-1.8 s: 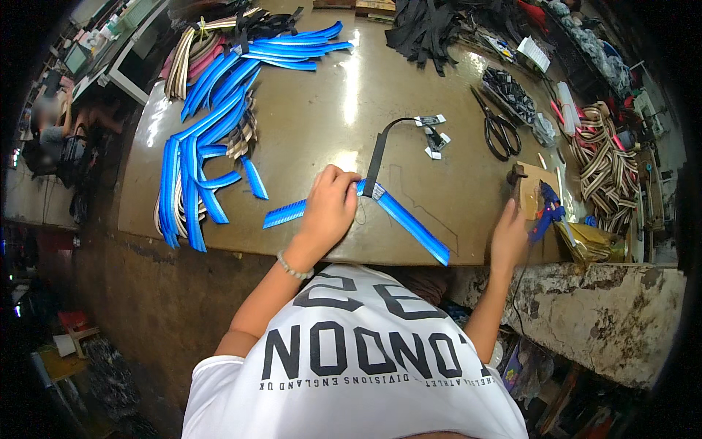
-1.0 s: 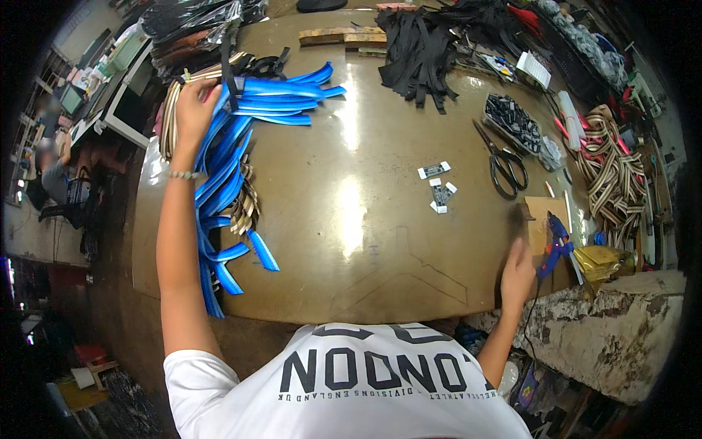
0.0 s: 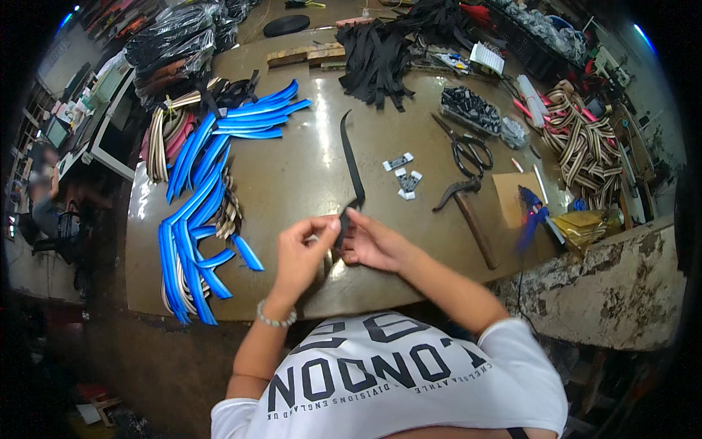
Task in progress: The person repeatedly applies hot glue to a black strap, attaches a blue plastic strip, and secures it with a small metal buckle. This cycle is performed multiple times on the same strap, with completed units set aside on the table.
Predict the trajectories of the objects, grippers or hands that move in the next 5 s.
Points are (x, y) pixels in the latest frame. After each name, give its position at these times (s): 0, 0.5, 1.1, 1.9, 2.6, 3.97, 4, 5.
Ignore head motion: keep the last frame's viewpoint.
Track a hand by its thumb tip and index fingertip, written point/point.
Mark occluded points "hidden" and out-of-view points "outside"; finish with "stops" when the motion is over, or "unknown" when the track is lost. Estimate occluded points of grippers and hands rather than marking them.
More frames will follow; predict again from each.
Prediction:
blue hot glue gun: (533, 213) (533, 213) (537, 210) (384, 226) (539, 206) (529, 216) (529, 216) (540, 192)
black fabric strap: (353, 176) (339, 215) (345, 218) stops
blue V-shaped plastic strip: hidden hidden hidden hidden (178, 224) (344, 233) stops
left hand: (335, 225)/(334, 229) (347, 302)/(337, 301) (349, 303)/(348, 272) (352, 304)/(350, 273) (191, 239)/(177, 237) (321, 249)/(314, 250) (322, 249)/(314, 250) (326, 256)/(336, 240)
right hand: (348, 215)/(340, 222) (323, 138)/(331, 132) (522, 221)/(533, 226) (384, 238)/(392, 214) (531, 219)/(540, 232) (352, 236)/(356, 228) (353, 236)/(355, 229) (537, 195)/(553, 204)

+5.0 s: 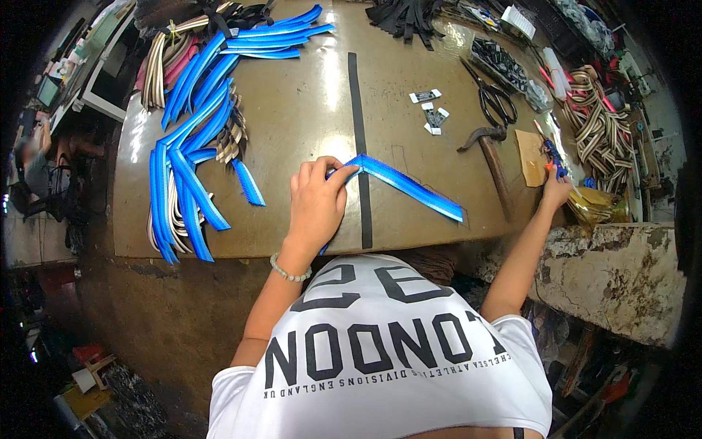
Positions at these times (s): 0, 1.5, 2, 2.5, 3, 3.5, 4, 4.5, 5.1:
blue hot glue gun: (555, 160) (411, 150) (560, 174) (557, 182) stops
blue V-shaped plastic strip: (361, 162) hidden (364, 163) (368, 171) stops
handful of small dark buckles: hidden hidden hidden hidden (515, 57) (463, 106) (456, 106) (470, 110) (470, 110)
small metal buckle: hidden hidden hidden hidden hidden hidden hidden (466, 105) (376, 182)
right hand: (550, 164)/(564, 177) (404, 166)/(421, 142) (558, 166)/(556, 179) (499, 60)/(504, 57) (511, 57)/(512, 50) (470, 102)/(469, 91) (464, 106)/(459, 95) (472, 130)/(466, 114) (382, 181)/(383, 172)

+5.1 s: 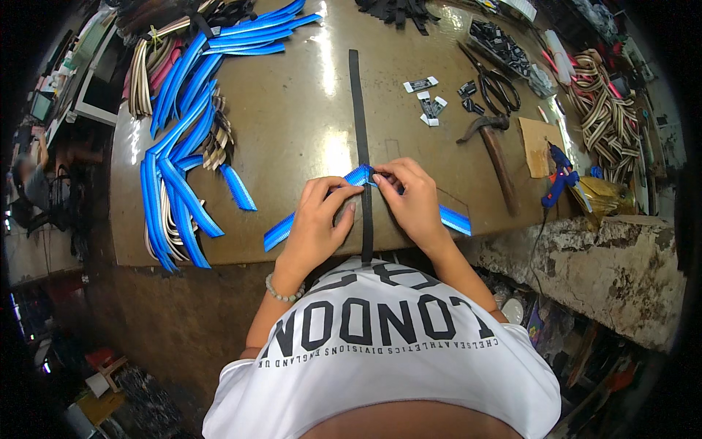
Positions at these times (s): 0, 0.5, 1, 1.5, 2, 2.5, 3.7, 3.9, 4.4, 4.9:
hammer with wooden handle: (495, 154) (495, 154) (495, 154) (495, 154) (495, 154) (495, 154) (388, 185) (452, 158) (511, 167) (511, 167)
black fabric strap: (363, 154) (363, 154) (367, 163) (364, 158) (364, 155) (365, 156) (364, 156) (364, 156) (369, 137) (363, 145)
blue V-shaped plastic strip: (364, 172) (363, 173) (364, 171) (365, 176) (365, 177) (364, 176) (356, 179) (369, 177) (358, 161) (378, 175)
left hand: (349, 206)/(354, 190) (358, 205)/(357, 191) (361, 187)/(353, 177) (365, 183)/(352, 170) (364, 181)/(363, 161) (363, 182)/(363, 163) (341, 189)/(337, 169) (359, 192)/(350, 174) (371, 181)/(375, 181) (367, 172)/(361, 168)
right hand: (377, 178)/(377, 168) (376, 181)/(374, 170) (375, 179)/(372, 158) (362, 145)/(365, 143) (395, 203)/(379, 181) (396, 201)/(380, 180) (397, 197)/(413, 196) (453, 179)/(463, 175) (353, 161)/(355, 160) (357, 126)/(357, 151)

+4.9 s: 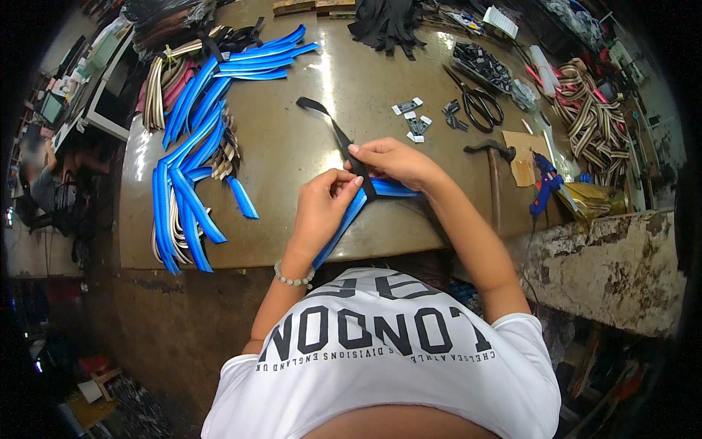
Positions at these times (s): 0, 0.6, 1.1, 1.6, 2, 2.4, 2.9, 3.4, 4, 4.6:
blue hot glue gun: (546, 180) (546, 180) (546, 180) (546, 180) (550, 172) (414, 160) (409, 192) (546, 181) stops
black fabric strap: (353, 159) (364, 193) (370, 197) stops
black and white label: hidden hidden hidden hidden hidden hidden hidden (417, 134) (423, 130) (367, 195)
left hand: (358, 185)/(353, 182) (348, 185)/(347, 164) (351, 185)/(362, 170) (352, 196)/(364, 182) (347, 201)/(357, 181) (347, 201)/(359, 182) (345, 202)/(358, 180) (347, 199)/(357, 181) (349, 196)/(355, 182) (365, 184)/(370, 180)
right hand: (349, 144)/(350, 167) (368, 188)/(354, 170) (388, 216)/(371, 209) (464, 231)/(466, 227) (540, 165)/(551, 168) (411, 171)/(423, 152) (407, 205)/(421, 186) (538, 186)/(543, 207) (424, 136)/(427, 136) (385, 201)/(390, 187)

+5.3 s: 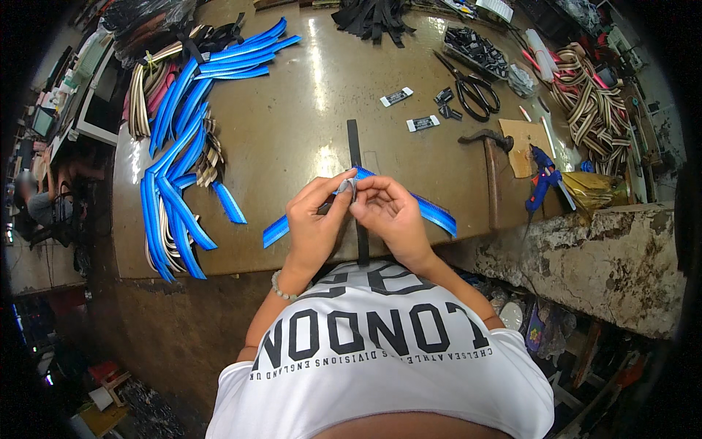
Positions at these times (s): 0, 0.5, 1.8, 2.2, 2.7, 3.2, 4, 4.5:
black fabric strap: (362, 233) (362, 233) (362, 233) (362, 233) (362, 233) (362, 233) (358, 184) (345, 131)
black and white label: (348, 189) (358, 199) (356, 195) (353, 197) (352, 175) (349, 176) stops
left hand: (348, 189)/(351, 172) (345, 183)/(350, 173) (358, 196)/(354, 188) (357, 198)/(355, 194) (348, 179)/(338, 181) (346, 180)/(335, 176) (347, 182)/(342, 177) (355, 184)/(352, 168)
right hand: (362, 201)/(359, 187) (374, 217)/(368, 214) (375, 191)/(369, 187) (373, 193)/(368, 189) (357, 174)/(365, 178) (355, 175)/(367, 174) (366, 157)/(350, 155) (361, 115)/(360, 101)

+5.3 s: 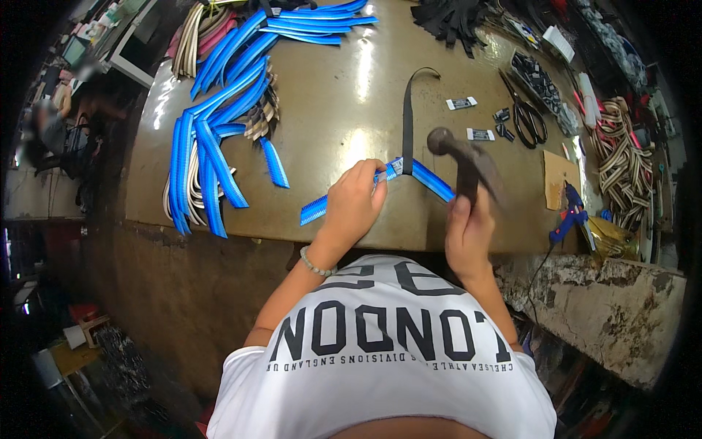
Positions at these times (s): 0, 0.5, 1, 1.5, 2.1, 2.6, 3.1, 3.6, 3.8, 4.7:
hammer with wooden handle: (468, 176) (538, 199) (529, 196) (523, 190) (526, 186) (526, 193) (540, 189) stops
black fabric strap: (408, 123) (430, 127) outside outside hidden hidden hidden hidden hidden hidden
blue V-shaped plastic strip: (405, 165) (415, 167) outside (258, 9) stops
black fabric strap: hidden hidden hidden hidden hidden (451, 41) (428, 68) (417, 96) (435, 103) (452, 153)
left hand: (383, 178)/(380, 168) (403, 168)/(397, 158) outside (456, 39)/(439, 36) (438, 44)/(423, 44) (434, 68)/(422, 59) (410, 98)/(399, 107) (388, 138)/(385, 149) (397, 165)/(391, 169) (359, 189)/(358, 195)
right hand: (449, 188)/(453, 176) (531, 197)/(538, 199) (522, 202)/(531, 207) (516, 199)/(528, 203) (513, 194)/(526, 199) (515, 200)/(527, 200) (492, 184)/(494, 176) (449, 50)/(439, 50) (469, 33)/(462, 33) (473, 18)/(467, 36)

